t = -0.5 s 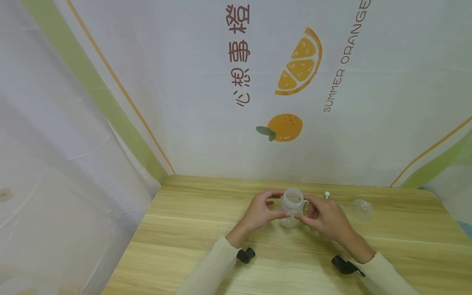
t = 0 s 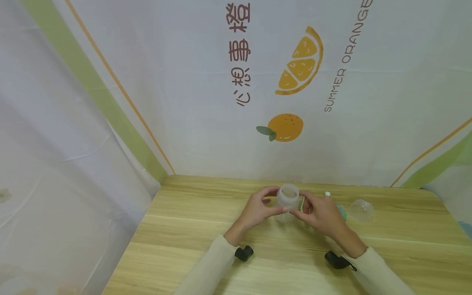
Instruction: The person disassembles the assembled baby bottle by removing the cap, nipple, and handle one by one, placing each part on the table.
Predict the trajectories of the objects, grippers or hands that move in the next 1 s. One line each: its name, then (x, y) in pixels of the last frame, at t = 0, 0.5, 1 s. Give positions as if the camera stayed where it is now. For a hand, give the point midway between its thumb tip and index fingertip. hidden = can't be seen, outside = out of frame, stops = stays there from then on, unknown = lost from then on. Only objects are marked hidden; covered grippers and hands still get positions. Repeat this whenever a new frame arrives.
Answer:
translucent baby bottle body: (288, 203) (281, 197) (278, 196)

